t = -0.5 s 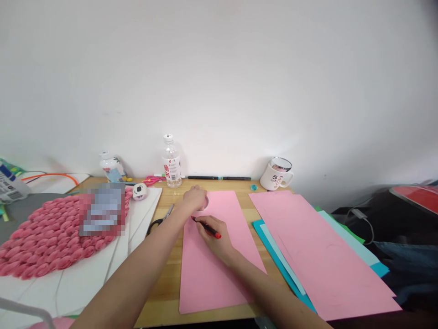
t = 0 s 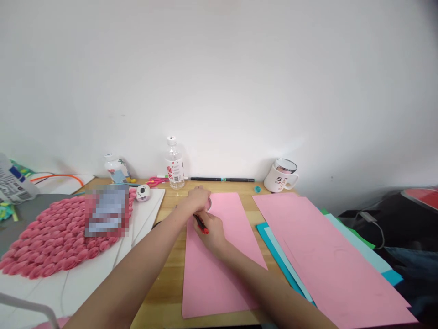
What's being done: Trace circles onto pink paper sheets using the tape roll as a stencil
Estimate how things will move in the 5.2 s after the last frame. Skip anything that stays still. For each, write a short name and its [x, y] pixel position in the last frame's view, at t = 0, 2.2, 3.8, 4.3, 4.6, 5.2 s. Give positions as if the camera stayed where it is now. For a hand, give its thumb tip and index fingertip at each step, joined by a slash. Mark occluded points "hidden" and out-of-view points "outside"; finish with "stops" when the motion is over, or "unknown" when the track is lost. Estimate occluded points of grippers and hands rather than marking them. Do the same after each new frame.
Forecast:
red and black pen: [201, 223] [185, 227] [180, 199] [179, 190] [187, 184] [235, 181]
right hand: [197, 220]/[193, 216] [191, 223]/[186, 214] [183, 203]/[180, 200] [181, 196]/[180, 192] [186, 189]/[188, 185] [231, 179]/[235, 182]

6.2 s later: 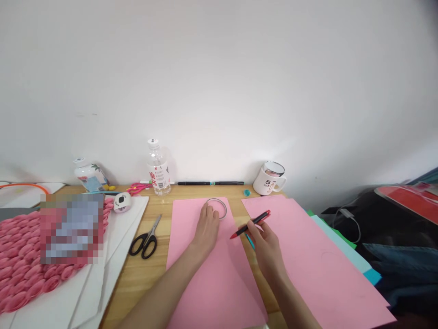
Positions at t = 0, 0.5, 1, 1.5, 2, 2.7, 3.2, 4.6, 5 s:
red and black pen: [250, 225] [233, 194] [235, 195] [235, 195] [231, 191] [218, 187] [233, 188] [247, 214] [247, 231]
left hand: [209, 224]/[219, 222] [211, 222]/[218, 225] [211, 223]/[218, 226] [217, 218]/[224, 211] [217, 217]/[225, 208] [218, 217]/[223, 204] [218, 216]/[223, 208] stops
right hand: [247, 220]/[245, 222] [232, 190]/[235, 195] [235, 192]/[237, 197] [236, 192]/[237, 196] [229, 189]/[232, 190] [216, 186]/[220, 186] [228, 188]/[234, 188] [240, 213]/[248, 211] [239, 224]/[238, 229]

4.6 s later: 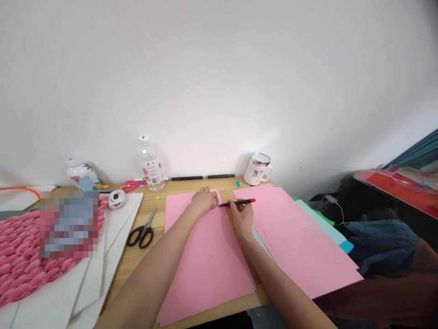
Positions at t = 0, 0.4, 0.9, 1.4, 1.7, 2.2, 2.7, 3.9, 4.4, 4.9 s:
red and black pen: [237, 203] [236, 217] [230, 220] [219, 225] [208, 229] [213, 224] [212, 229] [247, 187] [190, 187] [189, 189]
left hand: [213, 205]/[215, 201] [211, 205]/[215, 202] [211, 206]/[216, 203] [212, 207]/[215, 202] [211, 207]/[215, 200] [211, 206]/[215, 200] [212, 207]/[216, 199] [210, 207]/[216, 202] [212, 214]/[218, 207] [215, 216]/[217, 208]
right hand: [231, 202]/[238, 200] [229, 211]/[228, 216] [224, 217]/[220, 214] [220, 223]/[213, 217] [206, 226]/[199, 217] [210, 222]/[204, 215] [211, 226]/[203, 225] [236, 187]/[236, 192] [191, 192]/[193, 191] [190, 194]/[191, 192]

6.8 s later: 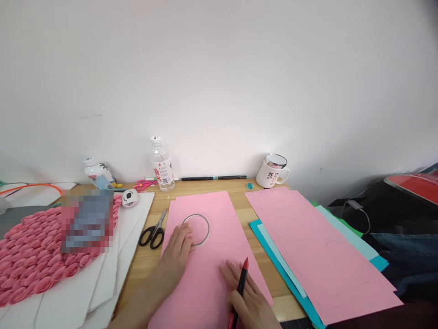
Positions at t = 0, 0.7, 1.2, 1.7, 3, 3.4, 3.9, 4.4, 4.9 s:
red and black pen: [240, 292] [249, 280] [254, 287] [213, 235] [220, 211] [209, 202] [205, 203] [203, 202] [219, 207]
thin tape roll: [196, 229] [195, 219] [194, 230] stops
pink paper sheet: [205, 254] [208, 235] [211, 243] stops
left hand: [190, 244]/[196, 242] [189, 234]/[196, 232] [192, 245]/[198, 245] [192, 243]/[194, 242] [189, 240]/[199, 224] [192, 240]/[199, 224] [193, 239]/[199, 226] [193, 238]/[199, 223] [192, 238]/[206, 232]
right hand: [223, 306]/[228, 312] [249, 279]/[236, 281] [236, 291]/[235, 285] [201, 246]/[203, 240] [218, 200]/[209, 207] [200, 201]/[202, 204] [199, 204]/[204, 198] [197, 204]/[201, 197] [211, 208]/[217, 204]

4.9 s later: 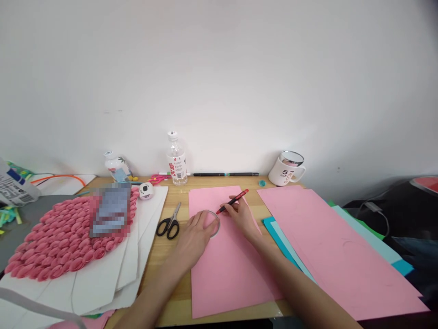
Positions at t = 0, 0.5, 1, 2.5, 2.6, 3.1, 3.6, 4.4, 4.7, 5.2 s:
red and black pen: [232, 202] [240, 220] [246, 233] [224, 265] [229, 264] [218, 268] [208, 265] [212, 188] [186, 210] [181, 207]
left hand: [206, 230]/[219, 225] [212, 229]/[219, 224] [212, 229]/[219, 225] [206, 232]/[211, 230] [206, 231]/[211, 230] [209, 233]/[215, 226] [209, 235]/[215, 224] [208, 230]/[214, 229] stops
right hand: [224, 203]/[230, 198] [232, 220]/[238, 218] [236, 229]/[234, 231] [220, 263]/[208, 255] [224, 261]/[213, 254] [213, 263]/[205, 254] [211, 263]/[199, 254] [205, 190]/[209, 188] [186, 215]/[180, 209] [184, 214]/[177, 211]

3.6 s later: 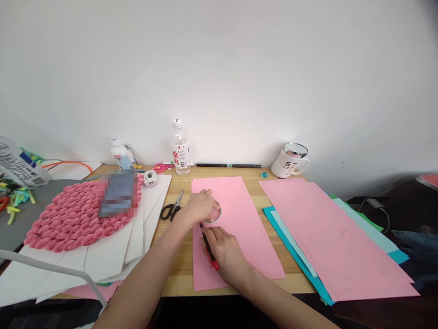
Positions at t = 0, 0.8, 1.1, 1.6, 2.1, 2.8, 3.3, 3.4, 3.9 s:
red and black pen: [209, 247] [215, 175] [189, 195] [184, 193] [196, 183] [246, 190] [258, 221] stops
thin tape roll: [211, 211] hidden hidden [206, 209] [207, 208] [209, 208] [207, 209] [212, 209] [239, 205]
left hand: [210, 220]/[216, 211] [210, 215]/[215, 215] [208, 217]/[213, 216] [207, 218]/[213, 216] [207, 217]/[213, 214] [206, 218]/[216, 218] [201, 220]/[215, 221] [206, 218]/[220, 218] [240, 228]/[241, 223]
right hand: [211, 245]/[200, 236] [208, 177]/[211, 175] [188, 200]/[183, 194] [186, 200]/[180, 196] [195, 188]/[193, 183] [241, 188]/[244, 188] [257, 216]/[256, 217] stops

